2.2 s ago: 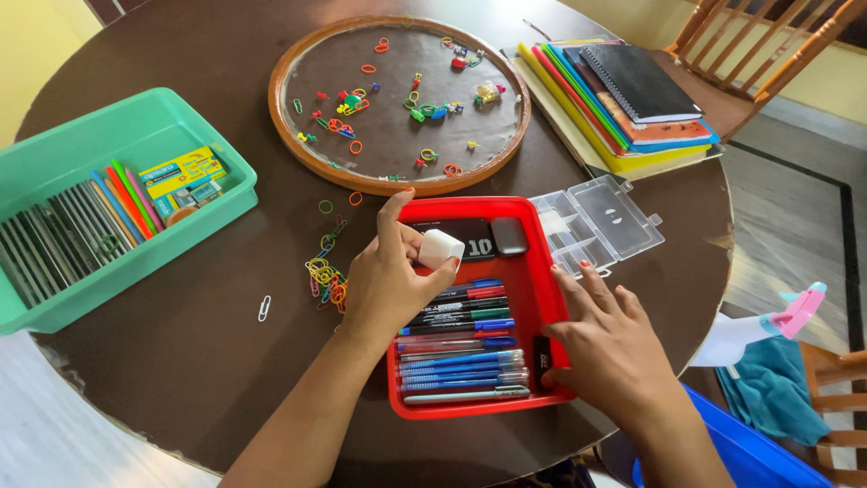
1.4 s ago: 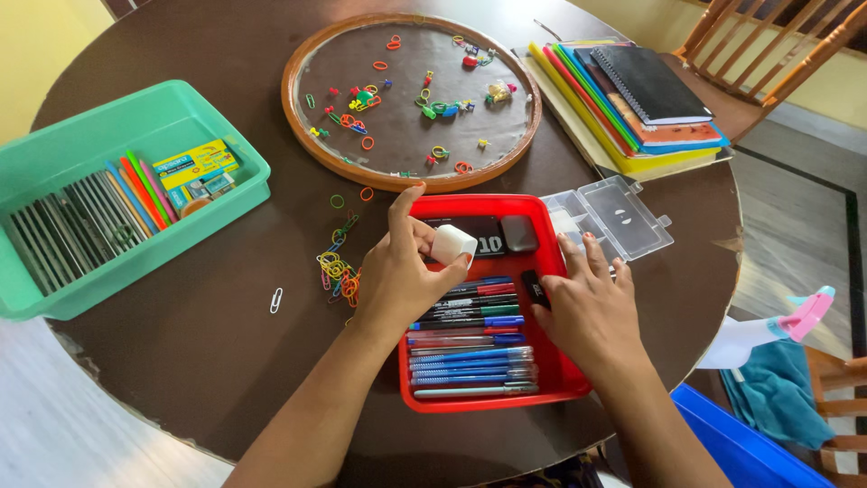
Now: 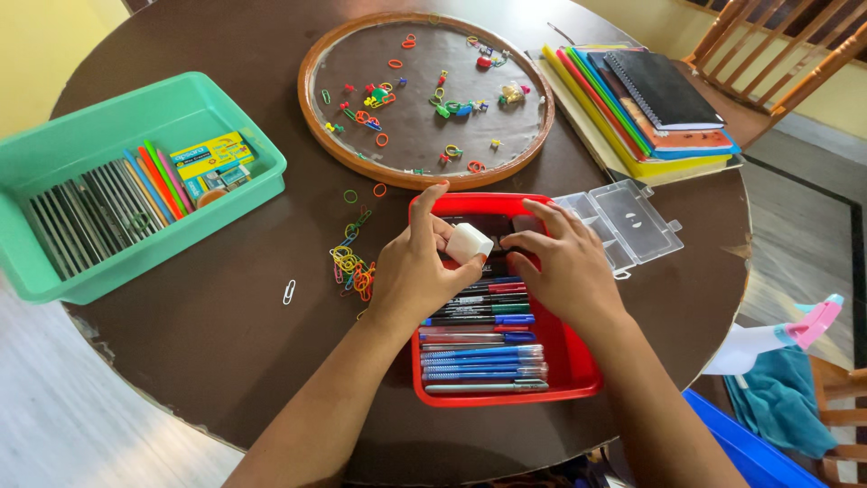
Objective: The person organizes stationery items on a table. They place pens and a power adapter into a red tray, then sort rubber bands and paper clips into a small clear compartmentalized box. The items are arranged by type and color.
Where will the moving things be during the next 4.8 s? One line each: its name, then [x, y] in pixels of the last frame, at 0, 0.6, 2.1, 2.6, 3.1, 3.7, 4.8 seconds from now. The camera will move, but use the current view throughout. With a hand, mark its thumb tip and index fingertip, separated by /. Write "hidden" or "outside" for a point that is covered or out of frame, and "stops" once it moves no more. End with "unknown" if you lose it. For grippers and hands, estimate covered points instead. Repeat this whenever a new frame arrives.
red plastic tray: [503, 298] [505, 302] [611, 299] [569, 286] [438, 277] [178, 216] [84, 176]
white power adapter: [467, 244] [451, 226] [467, 255] [447, 237] stops
small black eraser: [499, 266] [487, 272] [586, 262] [540, 255] [407, 245] [166, 203] [98, 190]
left hand: [478, 264]/[440, 185] [464, 243]/[412, 182] [461, 270]/[474, 235] [444, 215]/[461, 205] [354, 308]/[330, 245] [160, 283]/[72, 267] [153, 188]/[52, 240]
right hand: [512, 264]/[507, 241] [582, 366]/[577, 347] [742, 396]/[719, 379] [692, 361]/[671, 339] [583, 305]/[559, 292] [434, 334]/[418, 291] [395, 377]/[376, 359]

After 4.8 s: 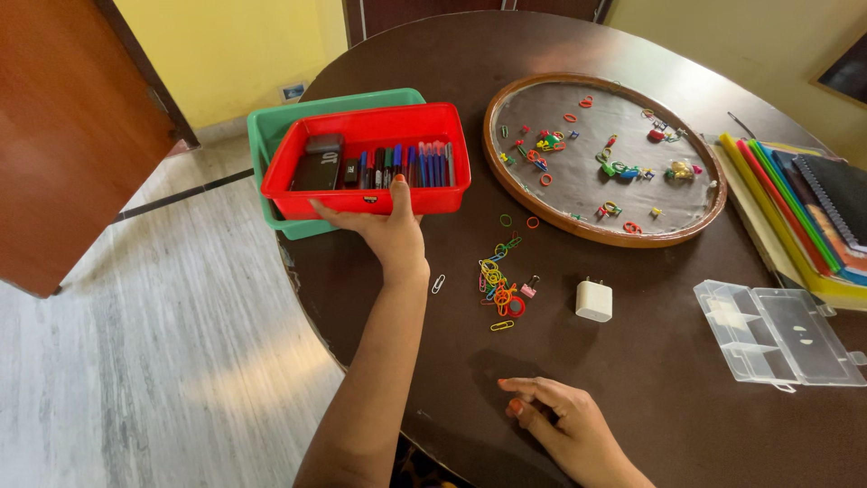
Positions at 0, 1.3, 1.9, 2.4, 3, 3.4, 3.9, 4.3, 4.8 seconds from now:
red plastic tray: [366, 160] [390, 175] [411, 268] [392, 308] [385, 269] [371, 236] [376, 197] [374, 210] [374, 210]
small black eraser: [351, 172] [371, 173] [382, 249] [359, 301] [353, 266] [344, 233] [350, 194] [354, 204] [354, 204]
green plastic basket: [332, 149] [332, 149] [332, 149] [332, 149] [364, 139] [362, 122] [363, 98] [370, 103] [370, 103]
left hand: [400, 181]/[315, 197] [400, 215]/[308, 220] [413, 344]/[349, 298] [352, 351]/[319, 352] [337, 333]/[291, 281] [311, 288]/[280, 245] [330, 238]/[297, 203] [340, 265]/[289, 231] [381, 319]/[333, 275]
right hand: [519, 407]/[504, 383] [521, 409]/[502, 379] [522, 383]/[520, 323] [492, 358]/[494, 300] [478, 266]/[462, 264] [450, 252]/[444, 234] [449, 224]/[446, 198] [461, 264]/[482, 207] [590, 327]/[590, 279]

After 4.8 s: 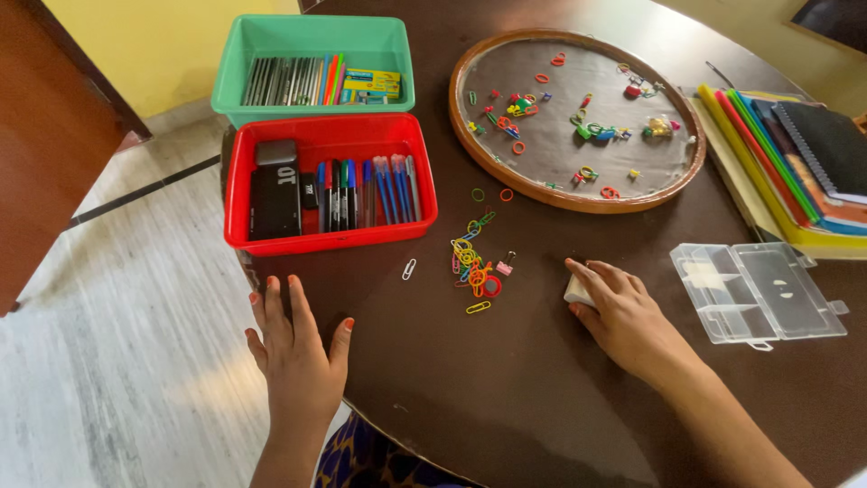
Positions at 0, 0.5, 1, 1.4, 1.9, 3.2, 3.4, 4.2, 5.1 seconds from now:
white power adapter: [580, 289] [603, 398] [673, 398] [691, 388] [691, 368] [691, 368] [691, 368] hidden hidden
blue plastic tray: hidden outside outside outside outside outside outside outside [744, 312]
left hand: [351, 323]/[291, 282] [576, 432]/[555, 320] [683, 428]/[732, 384] [707, 427]/[751, 369] outside outside outside outside/[759, 389] [600, 382]/[557, 290]
right hand: [572, 310]/[570, 259] [609, 431]/[617, 368] [678, 441]/[719, 396] [769, 479]/[831, 439] outside outside outside outside outside/[793, 473]

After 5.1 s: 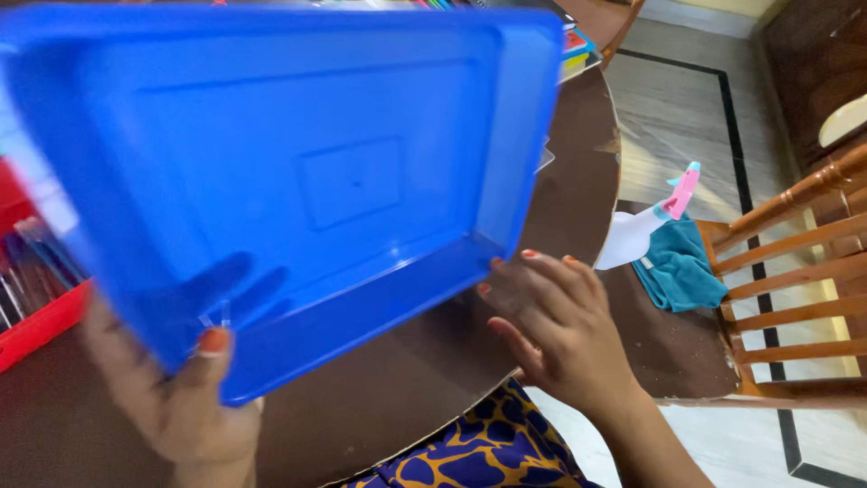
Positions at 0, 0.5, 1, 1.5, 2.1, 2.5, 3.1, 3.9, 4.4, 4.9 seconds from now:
white power adapter: hidden [454, 260] [567, 244] [502, 275] [491, 263] [491, 263] [559, 187] [584, 153] stops
blue plastic tray: [298, 190] [198, 295] [426, 349] [439, 343] [437, 340] [435, 340] [525, 230] [557, 179] stops
clear compartment box: [545, 159] [545, 159] [545, 159] [545, 159] [545, 159] [482, 143] [618, 122] [416, 200] [309, 242] [310, 245]
round red magnet: [247, 279] [247, 279] [247, 279] [247, 279] [247, 279] [247, 279] [247, 279] [247, 279] [247, 279] [235, 294]
left hand: [231, 331]/[147, 259] [137, 400]/[22, 344] [322, 402]/[261, 333] [338, 407]/[290, 319] [344, 418]/[295, 327] [341, 416]/[323, 346] [447, 279]/[453, 239] [336, 190]/[334, 154] [249, 302]/[232, 259] [253, 298]/[244, 288]
right hand: [493, 328]/[481, 292] [449, 283]/[447, 236] [556, 267]/[568, 215] [509, 299]/[495, 263] [492, 203]/[497, 193] [467, 201]/[471, 192] [616, 202]/[623, 189] [472, 298]/[473, 284] [398, 291]/[394, 282] [399, 291]/[388, 284]

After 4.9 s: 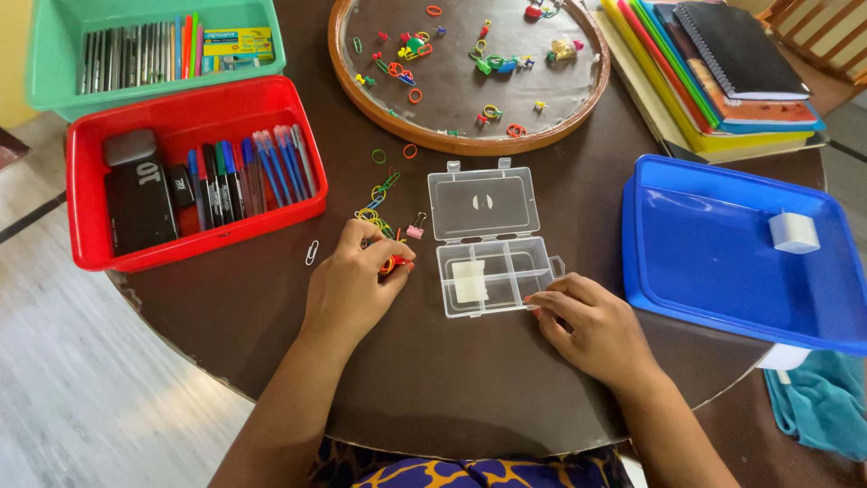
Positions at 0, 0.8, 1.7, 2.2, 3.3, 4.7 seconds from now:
round red magnet: [400, 260] [404, 254] [391, 229] stops
orange rubber band: hidden hidden [399, 304] [399, 304] hidden [486, 290]
left hand: [408, 268]/[404, 257] [406, 266]/[400, 246] [387, 235]/[387, 222] [393, 242]/[388, 236] [387, 239]/[384, 228] [387, 242]/[386, 228]
right hand: [539, 310]/[531, 299] [537, 309]/[530, 300] [536, 310]/[530, 300] [533, 310]/[528, 298] [500, 447]/[503, 441] [502, 279]/[498, 272]

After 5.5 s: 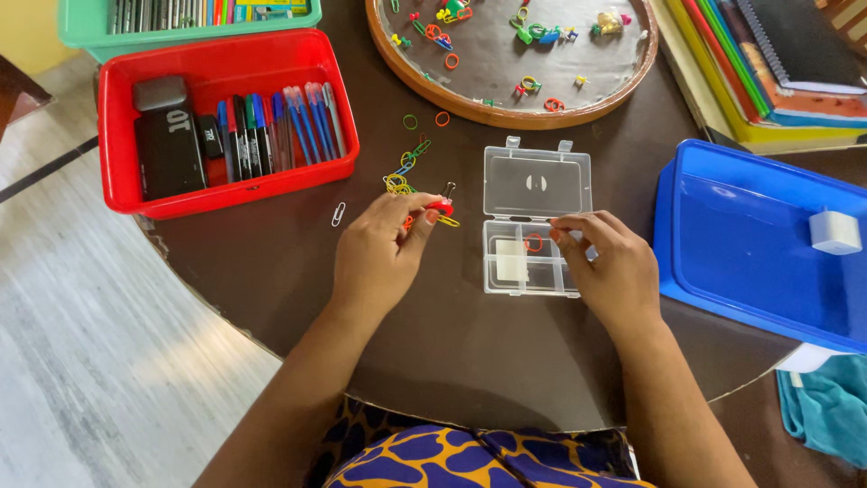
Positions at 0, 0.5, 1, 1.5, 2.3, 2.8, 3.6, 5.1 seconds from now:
clear compartment box: [536, 221] [536, 221] [536, 221] [536, 221] [531, 226] [527, 226] [517, 229] [517, 229]
round red magnet: [439, 207] [503, 240] [491, 248] [492, 249] [562, 241] [563, 253] [556, 257] [556, 257]
yellow paper clip: [448, 221] [523, 247] [530, 262] [526, 290] stops
left hand: [438, 213]/[436, 197] [495, 240]/[498, 231] [486, 251]/[482, 238] [486, 254]/[484, 240] [499, 278]/[500, 260] [493, 273]/[499, 261] [397, 200]/[396, 188] [406, 247]/[396, 232]
right hand: [553, 231]/[556, 224] [528, 257]/[534, 247] [547, 271]/[538, 255] [558, 249]/[554, 234] [560, 252]/[560, 236] [568, 247]/[564, 231] [557, 250]/[549, 237] [550, 251]/[545, 239]

